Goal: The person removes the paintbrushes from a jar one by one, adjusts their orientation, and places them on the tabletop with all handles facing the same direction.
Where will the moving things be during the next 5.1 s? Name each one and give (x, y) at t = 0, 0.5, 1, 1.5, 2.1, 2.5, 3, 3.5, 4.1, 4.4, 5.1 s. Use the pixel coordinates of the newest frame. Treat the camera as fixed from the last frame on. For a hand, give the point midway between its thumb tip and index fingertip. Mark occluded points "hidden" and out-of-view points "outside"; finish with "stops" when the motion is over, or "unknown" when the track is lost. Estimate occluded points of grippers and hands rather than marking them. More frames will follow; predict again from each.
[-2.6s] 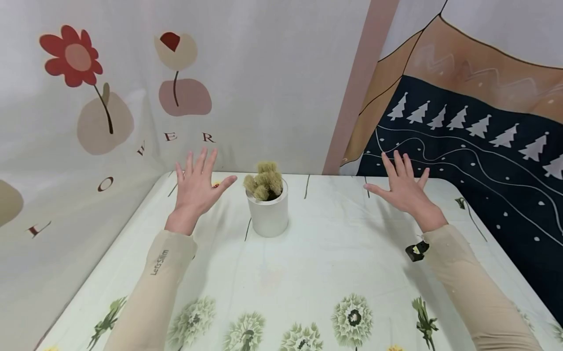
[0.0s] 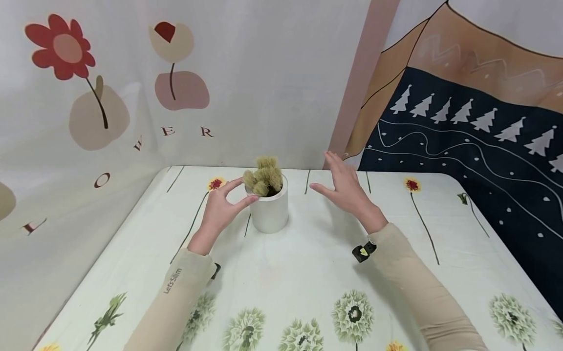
orange-handled paintbrush: (267, 163) (267, 163) (267, 163) (267, 163) (262, 163) (263, 157) (271, 143) (283, 128) (304, 127) (309, 134) (313, 149)
right hand: (310, 168) (295, 168) (276, 159) (264, 161) (261, 163) (263, 149) (273, 125) (291, 104) (313, 101) (318, 108) (319, 124)

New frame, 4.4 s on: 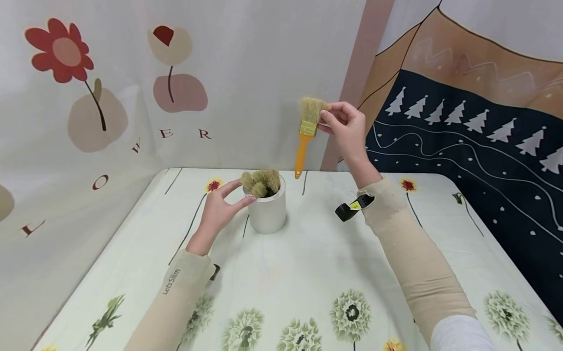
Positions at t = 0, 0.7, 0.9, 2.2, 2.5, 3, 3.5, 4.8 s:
orange-handled paintbrush: (306, 136) (309, 150) (309, 154) (306, 181) (306, 188) (305, 196) (303, 203) (303, 208)
right hand: (315, 110) (316, 126) (315, 131) (309, 159) (308, 165) (306, 174) (305, 183) (303, 188)

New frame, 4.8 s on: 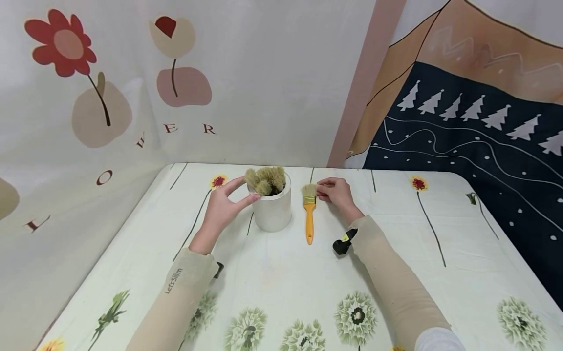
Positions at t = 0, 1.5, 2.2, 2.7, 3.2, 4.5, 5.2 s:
orange-handled paintbrush: (279, 177) (279, 177) (279, 177) (279, 177) (276, 175) (279, 170) (287, 156)
right hand: (310, 185) (304, 178) (286, 182) (275, 184) (272, 178) (280, 159) (294, 135)

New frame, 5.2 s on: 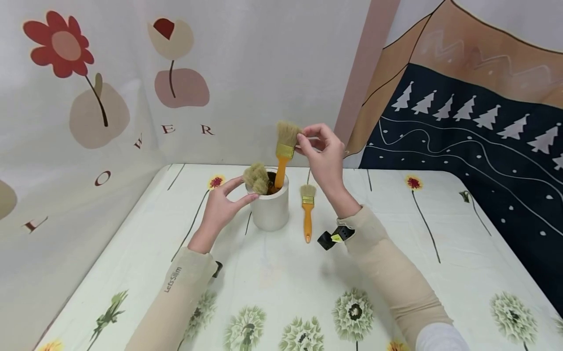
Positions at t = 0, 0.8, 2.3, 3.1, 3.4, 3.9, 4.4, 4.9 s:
orange-handled paintbrush: (284, 156) (301, 145) (321, 165) (323, 182) (323, 187) (322, 197) (323, 204) (323, 207)
right hand: (291, 135) (314, 120) (333, 142) (331, 158) (330, 164) (328, 173) (325, 181) (324, 186)

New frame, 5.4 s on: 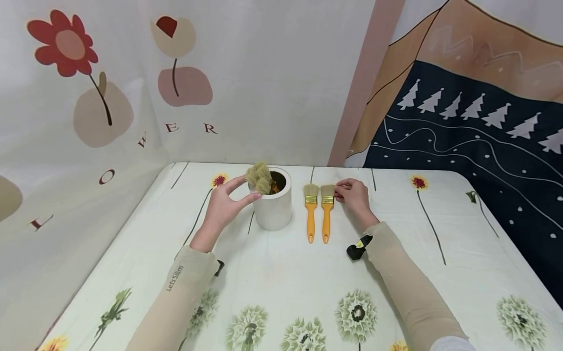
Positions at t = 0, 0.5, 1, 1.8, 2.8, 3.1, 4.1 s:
right hand: (328, 186) (332, 183) (331, 180) (324, 178) (295, 174) (277, 175) (258, 188)

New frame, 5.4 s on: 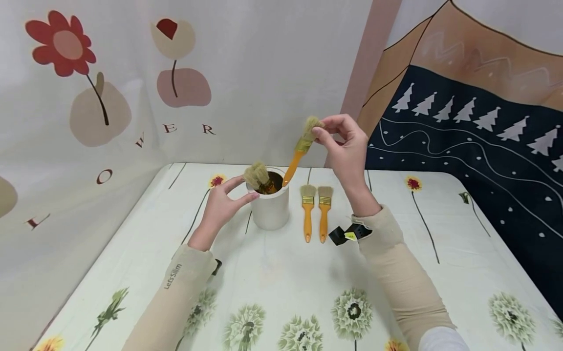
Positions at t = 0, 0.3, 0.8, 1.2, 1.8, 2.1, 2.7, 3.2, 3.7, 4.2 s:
narrow orange-handled paintbrush: (302, 150) (312, 148) (327, 155) (333, 163) (339, 178) (342, 184) (341, 199) (340, 208) stops
right hand: (310, 126) (323, 121) (336, 126) (339, 135) (342, 148) (343, 156) (340, 173) (337, 184) (336, 189) (337, 184)

